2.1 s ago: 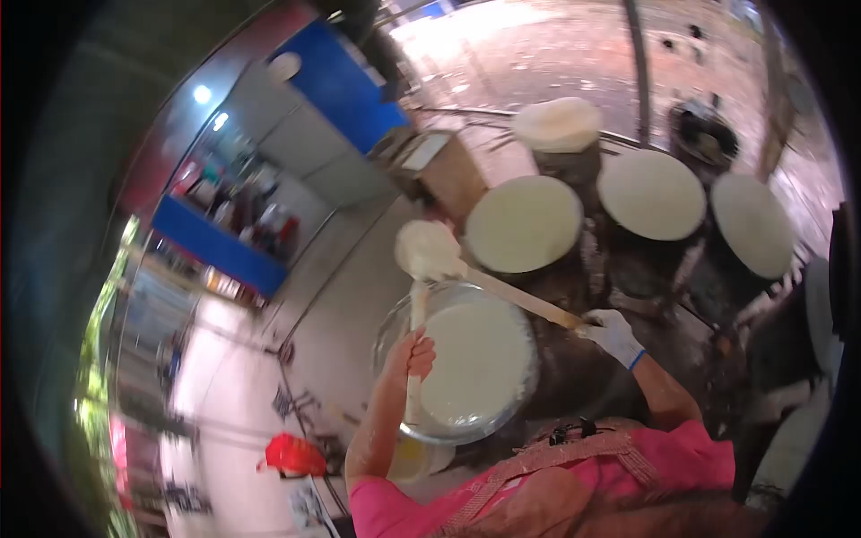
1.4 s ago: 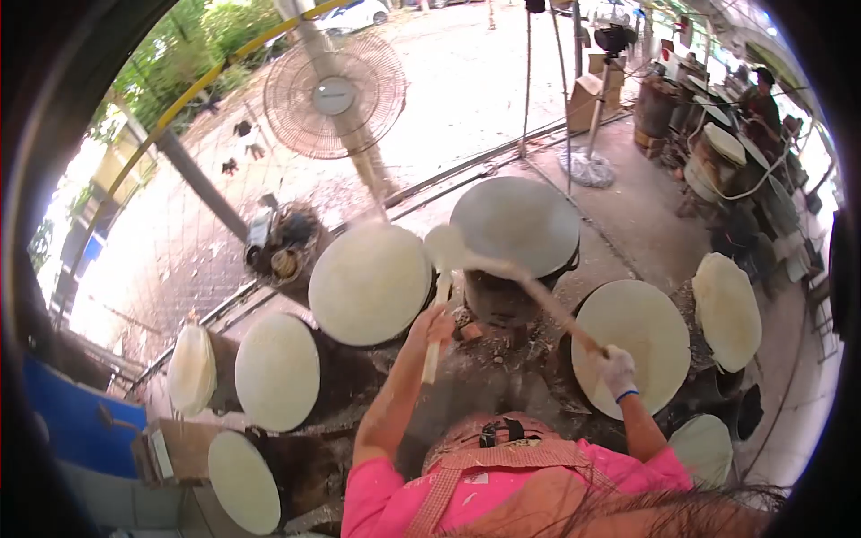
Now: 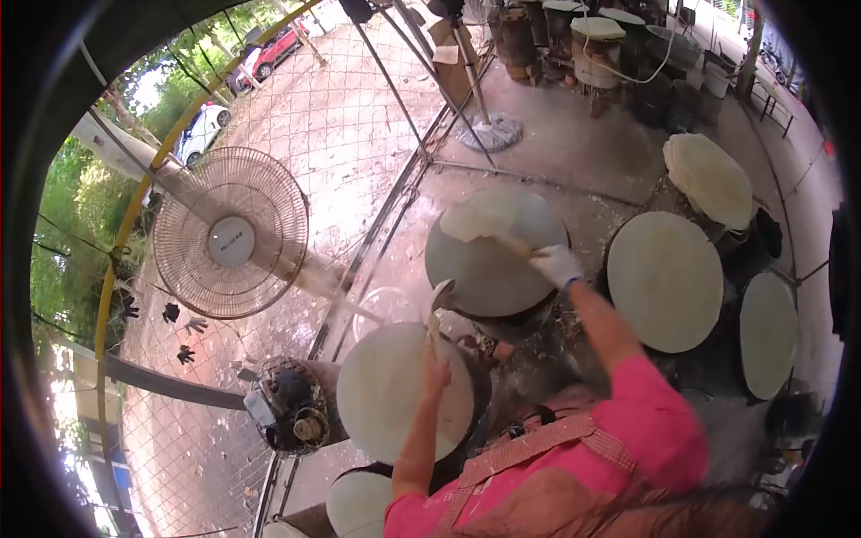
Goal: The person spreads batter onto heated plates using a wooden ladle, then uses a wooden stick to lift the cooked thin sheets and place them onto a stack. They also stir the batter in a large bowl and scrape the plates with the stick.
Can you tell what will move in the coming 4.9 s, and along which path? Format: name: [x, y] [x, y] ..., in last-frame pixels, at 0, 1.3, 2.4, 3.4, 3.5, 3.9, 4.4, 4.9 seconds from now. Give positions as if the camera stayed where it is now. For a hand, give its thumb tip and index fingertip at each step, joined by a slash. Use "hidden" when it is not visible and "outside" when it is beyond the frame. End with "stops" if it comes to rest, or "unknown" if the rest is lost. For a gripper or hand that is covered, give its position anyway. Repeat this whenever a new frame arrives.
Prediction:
ladle with wooden handle: [435, 330] [465, 384] [472, 415] [453, 464] [456, 465] [477, 449] [477, 429] [488, 414]
long flat wooden stick: [509, 242] [486, 248] [510, 246] [556, 304] [545, 313] [532, 307] [565, 279] [541, 214]
left hand: [446, 364]/[434, 344] [485, 403]/[467, 391] [490, 437]/[490, 450] [458, 494]/[460, 504] [464, 495]/[465, 505] [480, 473]/[478, 487] [480, 454]/[476, 469] [488, 444]/[483, 459]
right hand: [534, 262]/[538, 256] [534, 246]/[529, 245] [556, 224]/[552, 229] [581, 346]/[585, 340] [559, 346]/[562, 339] [550, 332]/[553, 326] [578, 304]/[578, 298] [557, 230]/[561, 232]

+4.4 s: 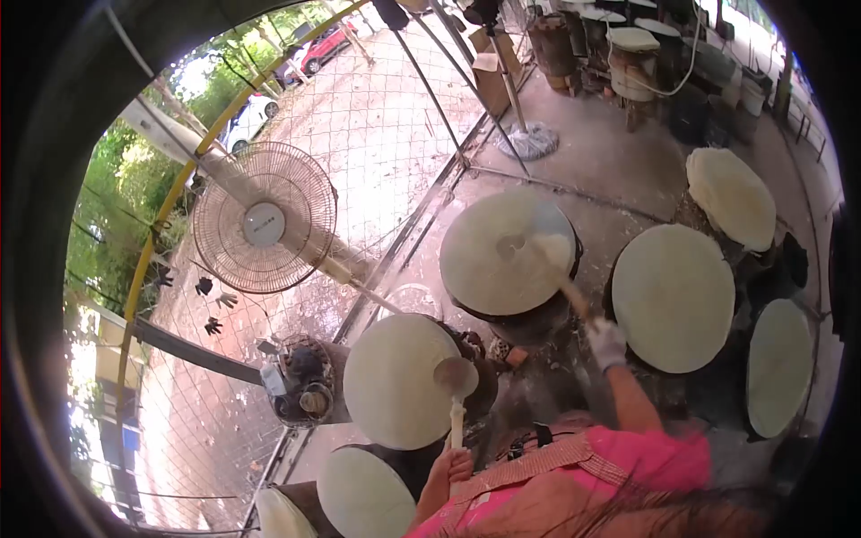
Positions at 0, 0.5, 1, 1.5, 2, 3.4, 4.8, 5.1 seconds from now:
ladle with wooden handle: [457, 417] [472, 406] [446, 413] [447, 395] [471, 307] [630, 442] [650, 426] [648, 429]
long flat wooden stick: [565, 285] [551, 220] [548, 272] [541, 251] [571, 273] [742, 348] [787, 217] [733, 221]
thin round cooked sheet: [779, 366] [779, 366] [779, 366] [779, 366] [779, 366] [779, 366] [744, 195] [758, 201]
left hand: [456, 442]/[450, 456] [467, 435]/[459, 448] [450, 438]/[443, 451] [446, 410]/[440, 422] [484, 309]/[479, 315] [617, 451]/[607, 463] [649, 445]/[646, 466] [645, 447]/[644, 463]
right hand: [575, 310]/[578, 305] [564, 237]/[569, 240] [569, 296]/[570, 298] [568, 272]/[573, 270] [598, 309]/[603, 307] [746, 401]/[754, 400] [775, 237]/[774, 246] [737, 269]/[736, 273]

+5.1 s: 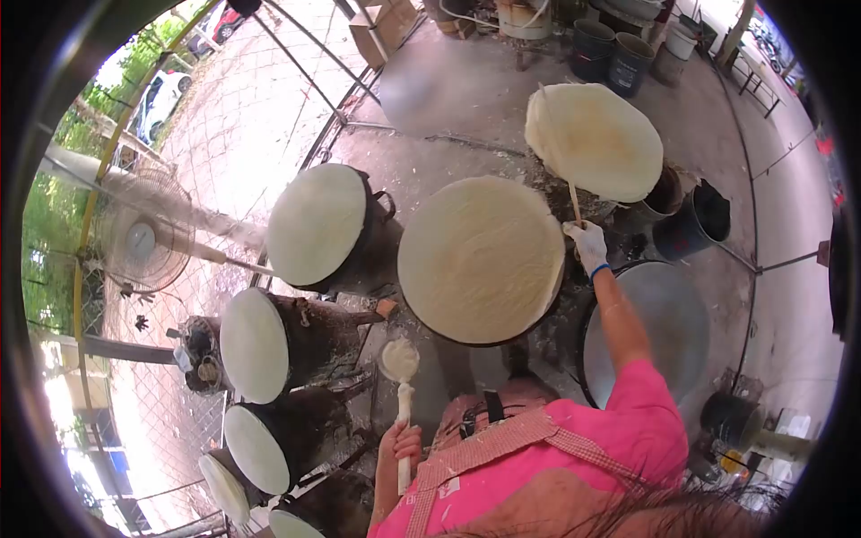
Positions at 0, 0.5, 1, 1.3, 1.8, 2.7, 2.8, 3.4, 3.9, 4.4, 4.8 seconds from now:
ladle with wooden handle: [405, 403] [348, 425] [348, 423] [380, 404] [401, 377] [377, 498] [402, 533] outside outside outside outside
long flat wooden stick: [565, 168] [498, 148] [459, 77] [569, 2] [453, 129] [315, 334] [341, 413] outside outside outside outside
thin round cooked sheet: [480, 260] [477, 259] [423, 237] [575, 159] [604, 126] hidden hidden hidden hidden hidden [603, 141]
left hand: [403, 421]/[397, 437] [351, 436]/[345, 449] [351, 435]/[347, 446] [383, 415]/[378, 428] [398, 381]/[391, 397] [380, 499]/[390, 511] [404, 531]/outside outside outside outside outside
right hand: [568, 226]/[572, 230] [542, 233]/[549, 228] [489, 171]/[498, 173] [629, 80]/[635, 82] [580, 134]/[581, 130] [384, 328]/[386, 326] [386, 384]/[387, 378] outside outside outside outside

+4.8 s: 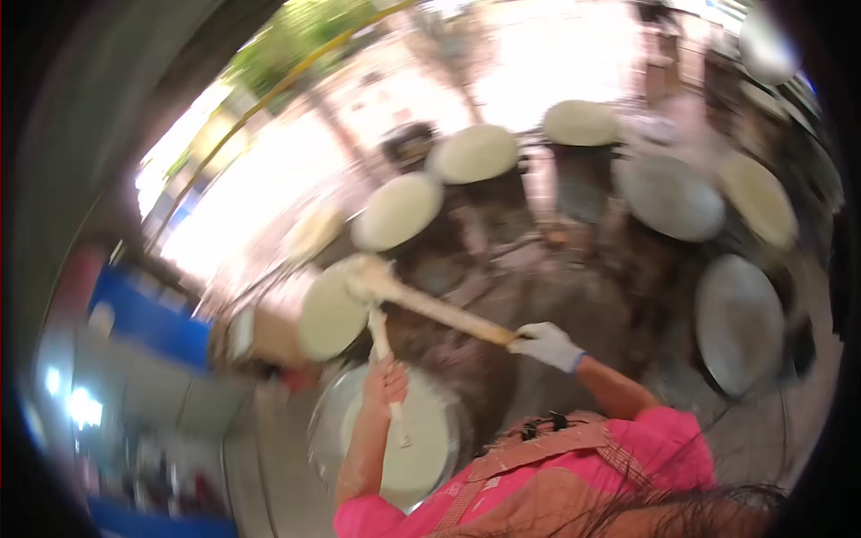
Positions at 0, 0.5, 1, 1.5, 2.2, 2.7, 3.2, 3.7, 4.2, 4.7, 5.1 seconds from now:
ladle with wooden handle: [379, 334] [705, 293] [748, 290] [718, 281] [673, 289] [668, 293] [644, 307] [622, 314] [612, 318] [607, 331] [586, 326]
long flat wooden stick: [447, 313] [744, 388] [776, 366] [764, 319] [747, 326] [769, 343] [750, 326] [740, 327] [748, 316] [747, 304] [734, 412]
left hand: [385, 351]/[385, 375] [696, 305]/[688, 308] [735, 303]/[748, 285] [710, 292]/[721, 272] [651, 305]/[669, 282] [650, 313]/[662, 289] [635, 330]/[637, 305] [617, 341]/[616, 314] [607, 349]/[604, 319] [603, 358]/[599, 331] [577, 349]/[578, 325]
right hand: [513, 348]/[514, 345] [721, 454]/[722, 458] [740, 407]/[736, 408] [750, 357]/[752, 360] [736, 360]/[734, 359] [759, 375]/[758, 374] [754, 367]/[749, 367] [756, 371]/[755, 367] [761, 356]/[760, 357] [768, 355]/[766, 357] [734, 477]/[733, 473]

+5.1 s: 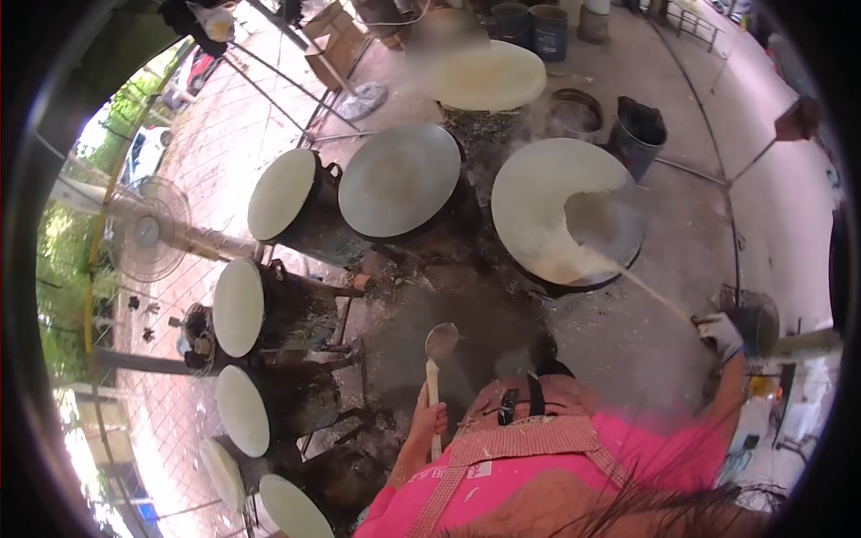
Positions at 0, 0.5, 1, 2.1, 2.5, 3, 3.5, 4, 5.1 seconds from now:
ladle with wooden handle: [433, 379] [414, 402] [430, 401] [481, 381] [448, 385] [443, 375] [508, 269] [474, 319] [472, 529]
long flat wooden stick: [640, 284] [594, 298] [602, 283] [629, 186] [635, 255] [629, 236] [638, 261] [557, 306] [412, 536]
left hand: [445, 407]/[428, 382] [410, 422]/[414, 412] [426, 425]/[422, 436] [476, 393]/[465, 405] [441, 404]/[431, 415] [439, 388]/[429, 397] [512, 278]/[505, 288] [474, 328]/[470, 341] [474, 523]/[479, 525]
right hand: [698, 328]/[693, 323] [598, 364]/[602, 365] [602, 314]/[604, 309] [647, 232]/[648, 230] [642, 282]/[637, 280] [648, 264]/[647, 262] [638, 316]/[644, 314] [579, 353]/[583, 347] [401, 519]/[396, 509]

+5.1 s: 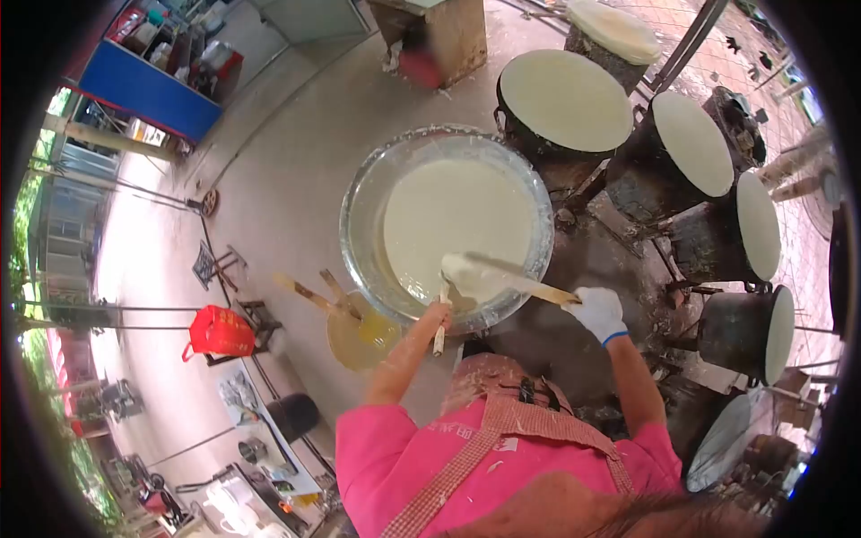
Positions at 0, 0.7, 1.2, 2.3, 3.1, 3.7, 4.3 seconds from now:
ladle with wooden handle: [445, 293] [270, 49] [662, 191] [741, 444] [747, 381] [745, 379] [748, 373]
long flat wooden stick: [522, 282] [580, 48] [703, 264] [704, 492] [735, 452] [717, 459] [721, 465]
left hand: [452, 301]/[447, 305] [331, 154]/[324, 145] [640, 222]/[622, 243] [733, 437]/[744, 440] [739, 374]/[746, 376] [737, 376]/[744, 372] [739, 377]/[745, 368]
right hand: [566, 307]/[579, 306] [667, 202]/[680, 186] [691, 346]/[689, 337] [683, 488]/[680, 489] [716, 459]/[712, 460] [701, 469]/[695, 470] [701, 485]/[698, 485]

